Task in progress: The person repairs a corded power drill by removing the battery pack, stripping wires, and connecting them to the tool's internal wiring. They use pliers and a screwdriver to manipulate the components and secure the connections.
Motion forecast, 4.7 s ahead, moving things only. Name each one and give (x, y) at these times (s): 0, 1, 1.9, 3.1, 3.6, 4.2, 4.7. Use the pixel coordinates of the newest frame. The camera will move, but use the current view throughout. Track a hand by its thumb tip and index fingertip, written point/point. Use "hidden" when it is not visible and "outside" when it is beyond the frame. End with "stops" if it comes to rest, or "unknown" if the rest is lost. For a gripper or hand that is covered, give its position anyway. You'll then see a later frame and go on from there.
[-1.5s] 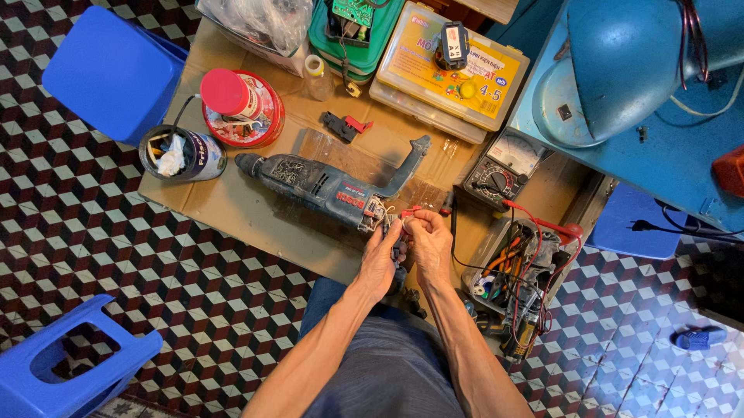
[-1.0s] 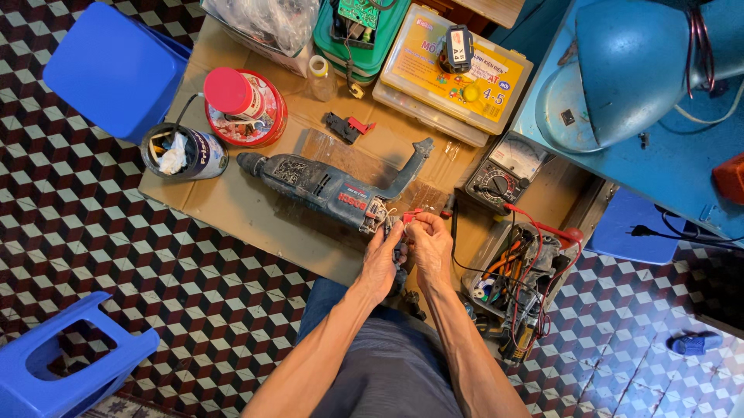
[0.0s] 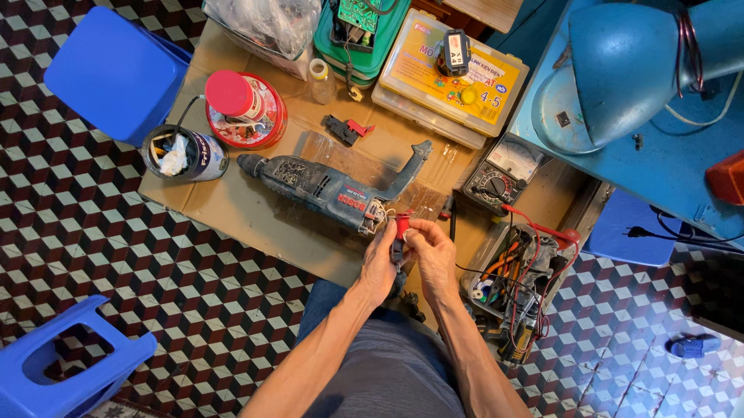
wired trigger switch with red trigger: (400, 236) (385, 224) stops
crumpled white tissue: hidden hidden hidden hidden hidden (436, 243) (407, 250)
left hand: (388, 225)/(401, 224) (373, 215)/(393, 218) (373, 216)/(393, 216) (369, 211)/(394, 222) stops
right hand: (410, 233)/(408, 227) (388, 232)/(392, 225) (391, 211)/(393, 206) (398, 215)/(399, 212) (428, 214)/(432, 212) (417, 231)/(417, 231) (395, 244)/(398, 242)

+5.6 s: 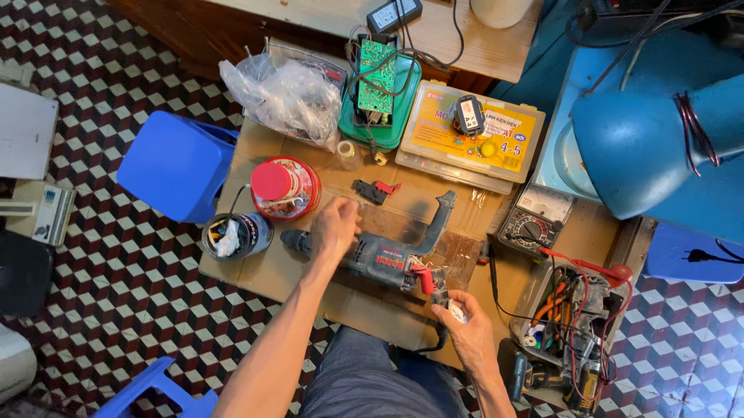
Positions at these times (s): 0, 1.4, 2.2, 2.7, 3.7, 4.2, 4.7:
spare black and red trigger switch: (373, 190) (413, 245) (434, 232) (488, 208) (472, 200) (476, 193) (463, 200)
crumpled white tissue: (458, 311) (457, 314) (457, 317) (447, 313) (443, 314) (442, 314) (450, 312)
left hand: (355, 205)/(356, 210) (414, 218)/(421, 214) (434, 206)/(443, 201) (490, 196)/(502, 189) (484, 173)/(500, 181) (479, 165)/(514, 185) (467, 171)/(500, 187)

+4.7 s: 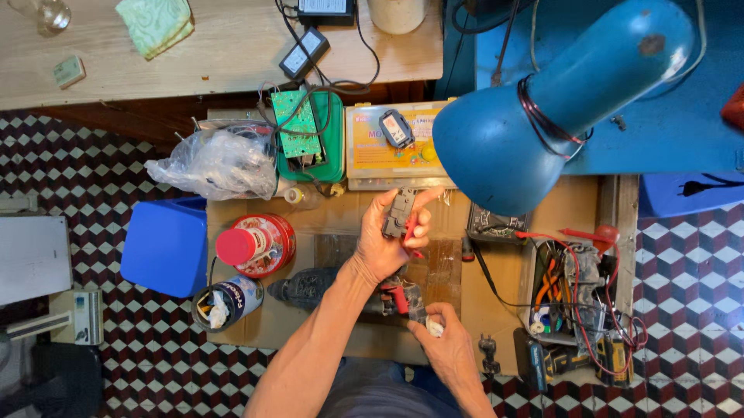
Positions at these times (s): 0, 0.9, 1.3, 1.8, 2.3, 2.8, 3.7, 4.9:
wired trigger switch with red trigger: (409, 303) (414, 303) (414, 301) (418, 302) (420, 311) (420, 309) (419, 305) (431, 303)
spare black and red trigger switch: (401, 216) (395, 234) (399, 234) (400, 236) (394, 234) (418, 225) (421, 240) (345, 247)
crumpled white tissue: (435, 326) (436, 332) (435, 328) (440, 329) (442, 339) (443, 337) (442, 334) (446, 341)
left hand: (392, 188)/(437, 190) (382, 212)/(420, 208) (385, 215)/(421, 206) (387, 217)/(415, 211) (400, 243)/(398, 218) (418, 239)/(418, 211) (417, 243)/(415, 225) (338, 248)/(328, 234)
right hand: (412, 323)/(428, 312) (414, 327)/(434, 316) (414, 324)/(433, 313) (419, 324)/(438, 313) (419, 332)/(438, 319) (420, 330)/(439, 317) (419, 329)/(438, 315) (448, 313)/(434, 318)

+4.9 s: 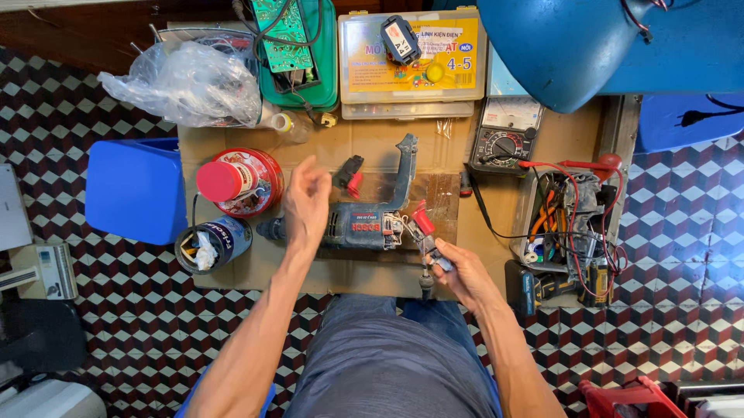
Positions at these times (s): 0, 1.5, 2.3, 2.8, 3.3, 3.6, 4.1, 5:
wired trigger switch with red trigger: (423, 233) (402, 238) (401, 234) (409, 234) (408, 247) (404, 249) (407, 246) (404, 233)
crumpled white tissue: (443, 264) (577, 206) (566, 173) stops
black power cord: (427, 283) (429, 296) (435, 296) (451, 286) (459, 290) (451, 292) (441, 297) (442, 289)
left hand: (327, 180)/(314, 167) (423, 275)/(420, 279) (430, 288)/(428, 269) (449, 274)/(435, 267) (435, 284)/(438, 265) (426, 279)/(432, 266) (419, 277)/(429, 273) (401, 263)/(409, 258)
right hand: (440, 242)/(426, 248) (570, 172)/(564, 158) (593, 114)/(592, 101) (450, 310)/(443, 289) (461, 303)/(451, 304) (457, 310)/(447, 314) (446, 320)/(437, 294) (466, 329)/(469, 325)

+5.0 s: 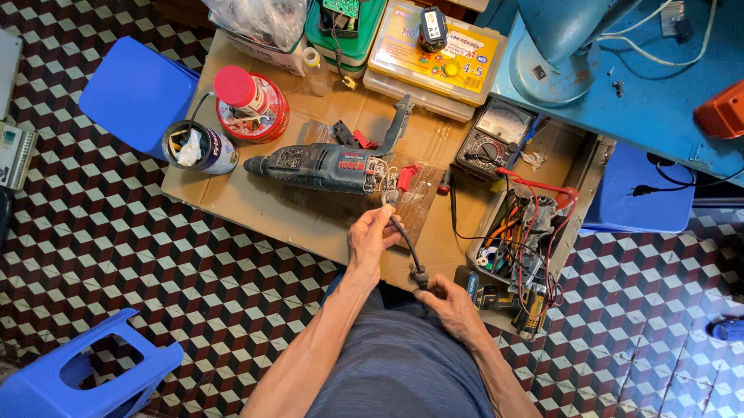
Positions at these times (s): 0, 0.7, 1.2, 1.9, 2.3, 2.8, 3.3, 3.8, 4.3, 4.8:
black power cord: (410, 247) (416, 252) (407, 255) (412, 253) (418, 248) (407, 260) (394, 261) (393, 261) (397, 259) (403, 257)
left hand: (386, 209)/(391, 213) (413, 241)/(417, 233) (394, 228)/(406, 238) (401, 238)/(406, 223) (419, 252)/(421, 248) (399, 254)/(410, 252) (385, 235)/(396, 234) (384, 232)/(396, 238) (388, 240)/(401, 232) (397, 238)/(399, 238)
right hand: (419, 293)/(421, 294) (420, 295)/(429, 295) (427, 297)/(439, 295) (428, 297)/(440, 296) (422, 296)/(432, 294) (419, 286)/(418, 270) (411, 292)/(412, 275) stops

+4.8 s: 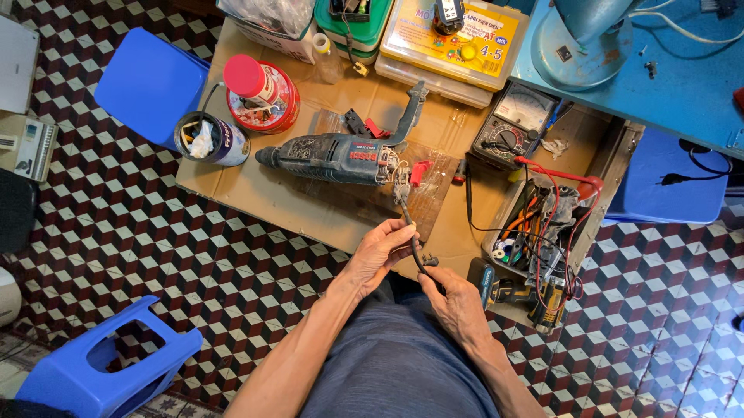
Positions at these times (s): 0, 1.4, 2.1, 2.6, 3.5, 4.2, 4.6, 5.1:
wired trigger switch with red trigger: (407, 181) (410, 173) (408, 181) (401, 180) (400, 175) (404, 174) (409, 176) (422, 186)
black power cord: (415, 247) (416, 223) (414, 241) (410, 243) (412, 236) (423, 235) (425, 235) (436, 237)
yellow and black cordless driver: (527, 295) (527, 295) (527, 295) (527, 295) (524, 284) (561, 316) outside (579, 291)
left hand: (408, 229)/(411, 228) (421, 228)/(419, 231) (404, 195)/(415, 193) (407, 196)/(405, 195) (406, 190)/(409, 190) (412, 188)/(414, 192) (422, 197)/(421, 194) (436, 202)/(431, 201)
right hand: (424, 280)/(424, 271) (405, 264)/(408, 274) (398, 271)/(396, 281) (505, 287)/(496, 292) (520, 284)/(512, 289) (527, 306)/(534, 310) (538, 380)/(559, 385) (542, 301)/(563, 274)

